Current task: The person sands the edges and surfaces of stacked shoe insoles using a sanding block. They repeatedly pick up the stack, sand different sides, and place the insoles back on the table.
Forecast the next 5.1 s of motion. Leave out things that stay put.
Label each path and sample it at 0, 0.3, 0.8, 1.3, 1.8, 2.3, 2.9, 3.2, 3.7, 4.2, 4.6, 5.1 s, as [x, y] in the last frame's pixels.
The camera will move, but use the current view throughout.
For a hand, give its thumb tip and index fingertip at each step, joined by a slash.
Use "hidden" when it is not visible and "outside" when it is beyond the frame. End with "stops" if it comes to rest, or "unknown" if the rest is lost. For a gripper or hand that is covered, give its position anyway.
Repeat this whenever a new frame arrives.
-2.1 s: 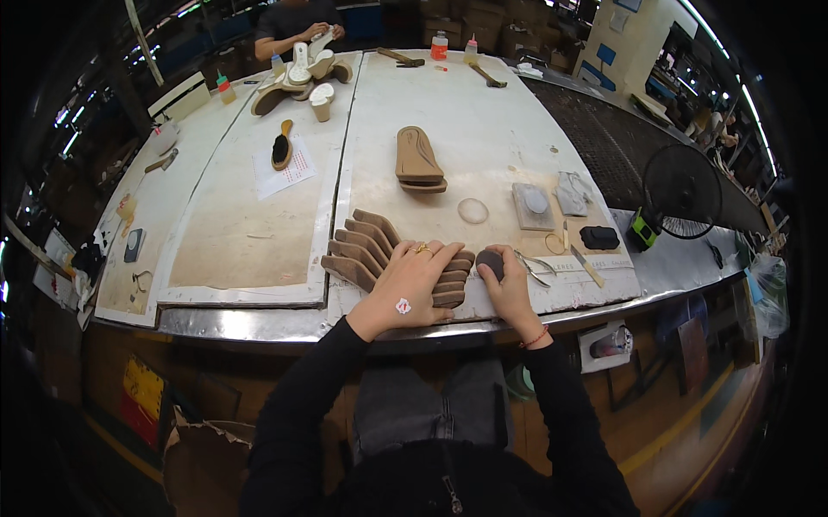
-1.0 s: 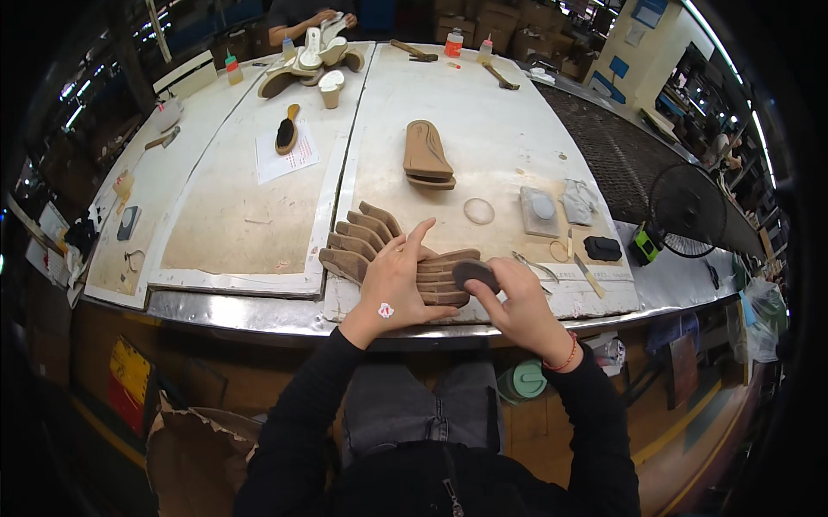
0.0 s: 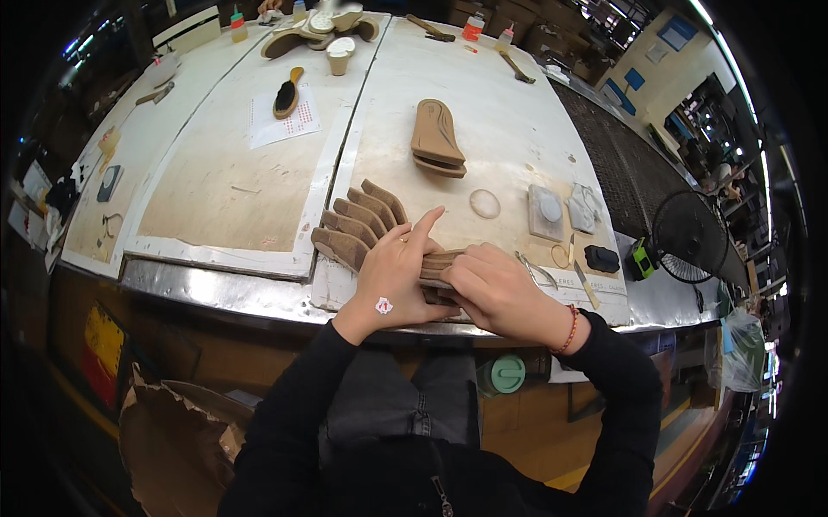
thick stack of brown insoles: [388, 248] [394, 254] [397, 249] [395, 246] [447, 291] [435, 309] [415, 319] [419, 314] [409, 311] [417, 319] [405, 313] [406, 322]
round gray sanding pad: [493, 287] [496, 289] [502, 297] [471, 292] [530, 306] [499, 355] [502, 339] [455, 351] [500, 314] [487, 338] [509, 292] [487, 323]
left hand: [454, 306]/[443, 205] [452, 303]/[441, 209] [451, 302]/[459, 233] [451, 303]/[456, 236] [479, 353]/[447, 247] [460, 373]/[420, 268] [440, 384]/[398, 267] [449, 382]/[416, 271] [430, 376]/[386, 257] [448, 383]/[409, 275] [426, 376]/[380, 259] [430, 382]/[387, 271]
right hand: [459, 297]/[464, 288] [515, 297]/[512, 292] [502, 302]/[514, 301] [464, 295]/[471, 286] [512, 320]/[514, 304] [467, 362]/[482, 351] [476, 354]/[488, 342] [449, 368]/[454, 353] [484, 324]/[499, 319] [457, 342]/[472, 331] [483, 304]/[497, 297] [452, 327]/[469, 321]

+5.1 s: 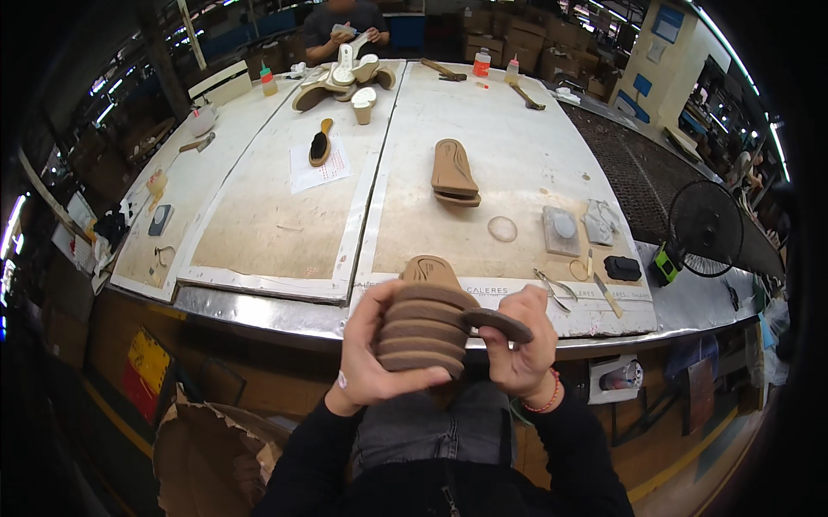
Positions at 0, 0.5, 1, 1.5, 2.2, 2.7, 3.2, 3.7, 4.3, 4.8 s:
thick stack of brown insoles: [424, 323] [441, 335] [430, 326] [387, 308] [391, 312] [394, 311] [387, 315] [363, 299] [418, 286] [415, 282]
round gray sanding pad: [497, 324] [482, 301] [509, 327] [471, 310] [448, 315] [453, 315] [453, 338] [452, 330] [550, 300] [546, 295]
left hand: [445, 375]/[408, 282] [461, 397]/[442, 302] [445, 383]/[414, 278] [391, 353]/[352, 249] [395, 356]/[351, 255] [397, 355]/[353, 254] [386, 359]/[346, 259] [346, 332]/[313, 249] [332, 270]/[371, 250] [330, 252]/[365, 242]
right hand: [467, 330]/[479, 322] [475, 315]/[483, 295] [489, 332]/[497, 326] [463, 316]/[467, 308] [426, 326]/[440, 315] [436, 324]/[443, 312] [432, 341]/[438, 329] [447, 340]/[456, 336] [543, 316]/[562, 294] [447, 353]/[483, 256]

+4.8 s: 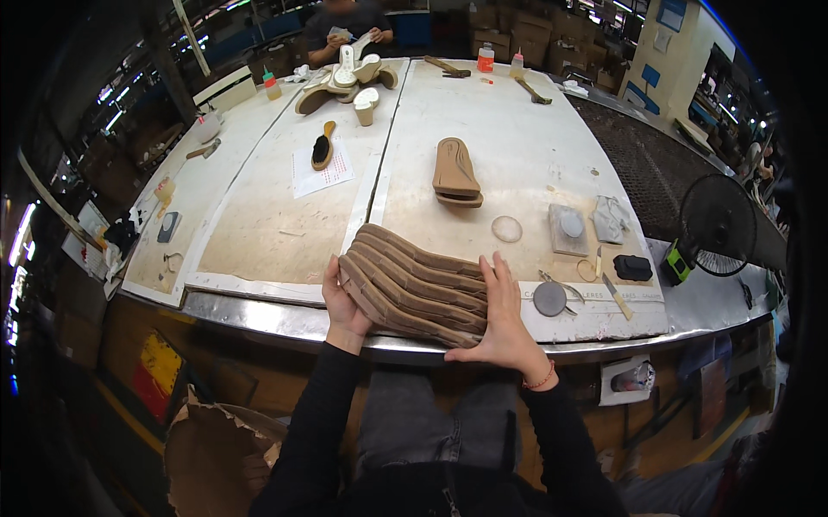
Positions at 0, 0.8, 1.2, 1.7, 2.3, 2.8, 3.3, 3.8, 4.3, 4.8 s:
thick stack of brown insoles: [414, 287] [423, 279] [423, 281] [446, 251] [411, 385] [405, 426] [403, 394] [414, 422] [418, 415] [400, 403]
round gray sanding pad: [550, 299] [550, 299] [547, 299] [541, 301] [484, 347] [391, 387] [451, 390] [403, 385] [429, 385] [447, 422]
left hand: [329, 258]/[363, 247] [447, 335]/[472, 258] [461, 345]/[478, 282] [481, 303]/[453, 201] [441, 421]/[411, 343] [443, 412]/[422, 357] [429, 399]/[405, 350] [447, 432]/[436, 370] [446, 433]/[434, 370] [419, 418]/[404, 357]
right hand: [448, 358]/[482, 259] [456, 331]/[486, 271] [547, 317]/[561, 286] [539, 311]/[540, 283] [481, 358]/[480, 342] [398, 395]/[399, 378] [447, 394]/[456, 388] [411, 398]/[412, 382] [430, 393]/[435, 379] [447, 420]/[455, 415]

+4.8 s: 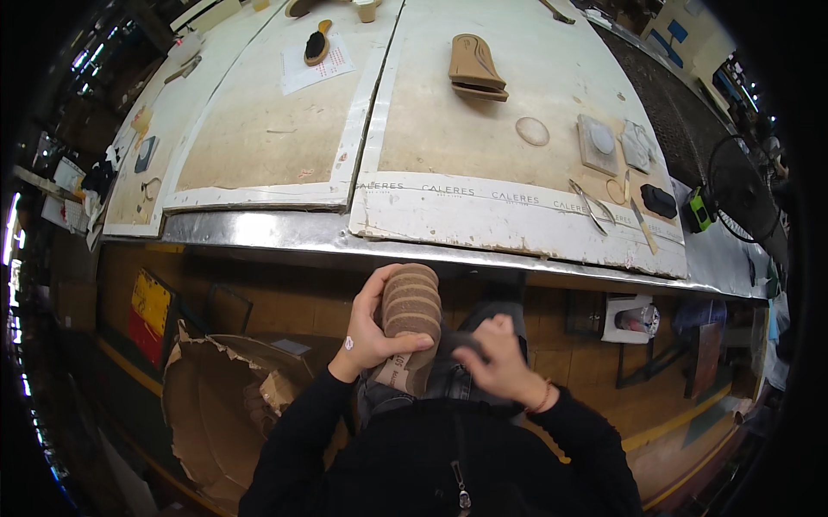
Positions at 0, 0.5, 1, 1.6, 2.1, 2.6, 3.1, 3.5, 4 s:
thick stack of brown insoles: [410, 323] [432, 336] [413, 327] [410, 328] [405, 324] [440, 336] [437, 332] [414, 323] [397, 322]
round gray sanding pad: [464, 346] [469, 288] [454, 291] [462, 302] [457, 300] [435, 279] [464, 267] [467, 309] [443, 309]
left hand: [434, 341]/[414, 267] [456, 357]/[437, 286] [439, 347]/[419, 276] [431, 347]/[410, 274] [428, 345]/[405, 271] [470, 356]/[451, 292] [458, 355]/[445, 283] [438, 342]/[420, 271] [416, 338]/[395, 265]
right hand: [461, 343]/[470, 337] [465, 303]/[484, 292] [442, 305]/[455, 293] [453, 309]/[461, 300] [444, 302]/[454, 295] [435, 291]/[448, 277] [457, 275]/[473, 264] [458, 314]/[468, 304] [434, 315]/[444, 307]

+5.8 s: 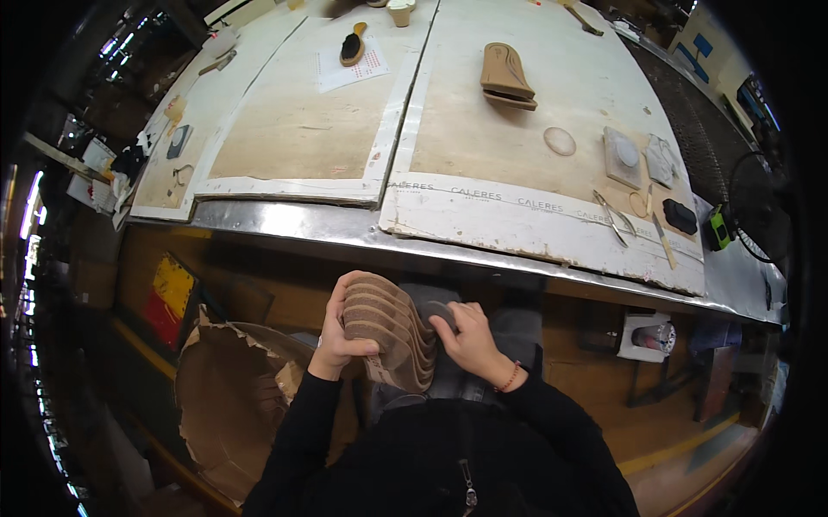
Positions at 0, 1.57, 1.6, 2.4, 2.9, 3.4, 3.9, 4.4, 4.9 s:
round gray sanding pad: [437, 317] [565, 235] [564, 236] [577, 222] [522, 200] [572, 251] [568, 237] [525, 194] [521, 192]
thin stack of brown insoles: [506, 76] [506, 76] [506, 76] [492, 194] [483, 180] [503, 189] [501, 190] [493, 184] [492, 181]
left hand: [381, 348]/[369, 273] [474, 120]/[456, 82] [472, 111]/[455, 74] [487, 249]/[496, 217] [522, 240]/[507, 204] [532, 242]/[516, 204] [526, 250]/[515, 208] [521, 244]/[507, 207] [528, 242]/[508, 206]
right hand: [430, 321]/[442, 316] [561, 234]/[566, 242] [559, 233]/[565, 242] [571, 220]/[572, 225] [522, 209]/[539, 204] [564, 261]/[574, 259] [559, 244]/[571, 236] [526, 206]/[538, 199] [528, 206]/[541, 193]

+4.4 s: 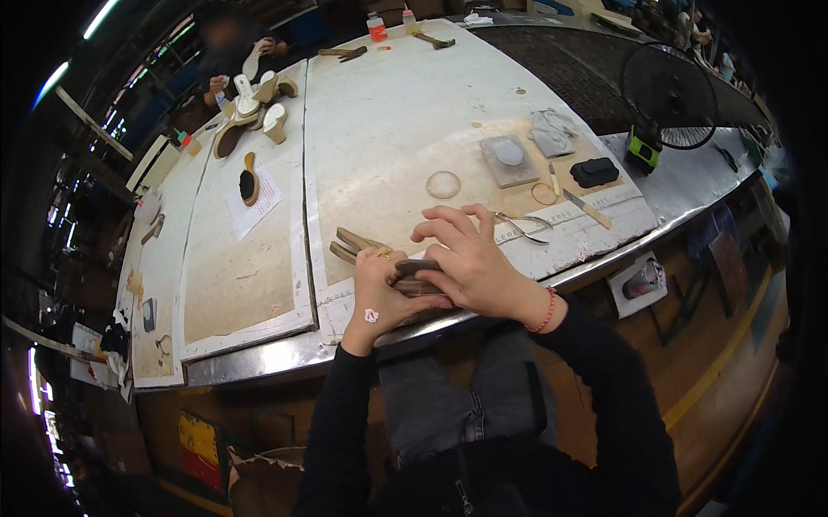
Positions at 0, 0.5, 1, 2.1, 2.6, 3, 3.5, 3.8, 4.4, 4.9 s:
round gray sanding pad: [419, 266] [414, 268] [494, 274] [483, 269] [493, 281] [489, 285] [509, 260] [443, 309] [429, 330] [470, 332]
thin stack of brown insoles: [395, 269] [391, 267] [401, 272] [400, 275] [401, 276] [406, 274] [417, 284] [394, 304] [384, 332] [383, 348]
left hand: [446, 303]/[419, 278] [451, 299]/[418, 278] [448, 303]/[421, 282] [442, 305]/[416, 283] [444, 309]/[420, 283] [445, 304]/[423, 275] [461, 310]/[441, 275] [453, 327]/[430, 302] [418, 357]/[376, 326] [402, 360]/[371, 327]
right hand: [426, 276]/[433, 264] [427, 275]/[431, 258] [490, 286]/[499, 276] [477, 278]/[488, 270] [491, 288]/[500, 282] [487, 290]/[497, 286] [501, 276]/[506, 258] [448, 322]/[454, 301] [406, 347]/[421, 322] [461, 345]/[466, 331]

